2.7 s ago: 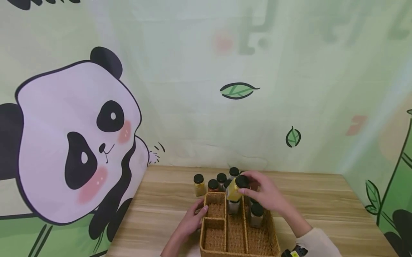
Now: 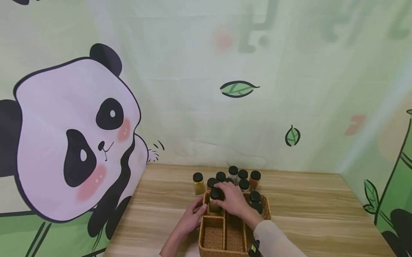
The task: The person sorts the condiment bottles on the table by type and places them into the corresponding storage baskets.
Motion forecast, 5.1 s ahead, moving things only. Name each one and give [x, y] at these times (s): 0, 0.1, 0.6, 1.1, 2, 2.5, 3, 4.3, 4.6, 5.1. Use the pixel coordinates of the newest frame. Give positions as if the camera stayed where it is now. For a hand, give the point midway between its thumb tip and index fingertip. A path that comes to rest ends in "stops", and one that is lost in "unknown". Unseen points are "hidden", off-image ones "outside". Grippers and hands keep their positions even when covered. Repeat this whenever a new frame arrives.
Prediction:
red-brown spice bottle with black cap: [254, 180] [254, 180] [254, 180] [254, 180] [254, 180] [256, 181] [256, 182] [263, 178] [264, 175] [252, 183]
right hand: [211, 189] [211, 188] [221, 177] [244, 165] [248, 170] [248, 174] [250, 176] [257, 169] [258, 167] [247, 173]

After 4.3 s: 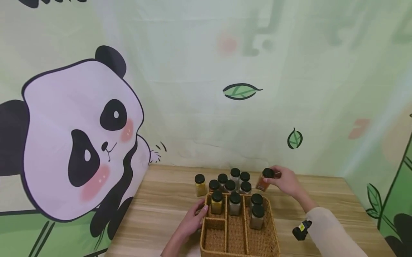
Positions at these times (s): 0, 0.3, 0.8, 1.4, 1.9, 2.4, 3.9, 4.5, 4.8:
red-brown spice bottle with black cap: [265, 180] [266, 177] [254, 185] [227, 209] [218, 223] [215, 227] stops
right hand: [259, 171] [260, 169] [249, 175] [223, 196] [213, 211] [210, 215] [210, 217] [218, 205] [233, 186]

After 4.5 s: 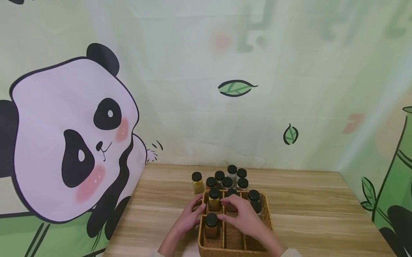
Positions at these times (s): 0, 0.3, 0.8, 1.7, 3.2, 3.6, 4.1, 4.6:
white seasoning bottle with black cap: [243, 186] [243, 186] [243, 186] [242, 185] [253, 175] [252, 177] [249, 180] [248, 183]
right hand: [216, 202] [230, 183] [240, 173] [236, 180] [250, 164] [249, 166] [246, 169] [244, 171]

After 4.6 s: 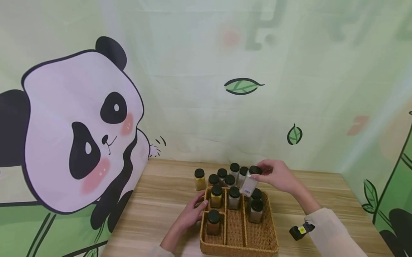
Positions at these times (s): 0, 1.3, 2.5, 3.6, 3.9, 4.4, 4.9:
white seasoning bottle with black cap: [251, 181] [235, 209] stops
right hand: [247, 170] [229, 197] [229, 197] [238, 166] [237, 168] [237, 169] [237, 173]

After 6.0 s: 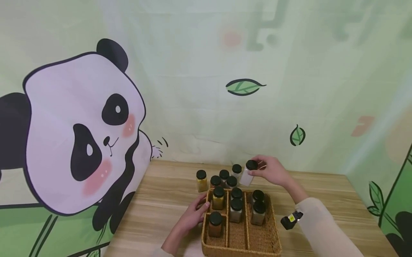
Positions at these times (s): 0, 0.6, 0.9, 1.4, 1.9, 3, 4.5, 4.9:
white seasoning bottle with black cap: [248, 173] [242, 189] [239, 204] [238, 217] [236, 221] stops
right hand: [244, 165] [236, 178] [234, 195] [232, 207] [230, 210] [230, 212] [229, 165] [230, 169]

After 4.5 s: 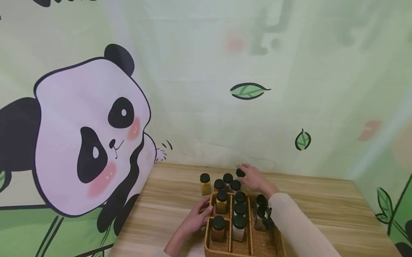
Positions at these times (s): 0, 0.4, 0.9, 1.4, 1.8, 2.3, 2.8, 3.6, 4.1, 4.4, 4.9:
white seasoning bottle with black cap: [241, 176] [242, 179] [245, 182] [255, 181] [259, 183] [250, 201] [245, 229] [240, 242] stops
right hand: [233, 168] [234, 172] [239, 177] [250, 173] [255, 173] [245, 189] [238, 215] [232, 231] [231, 231] [233, 226] [235, 197]

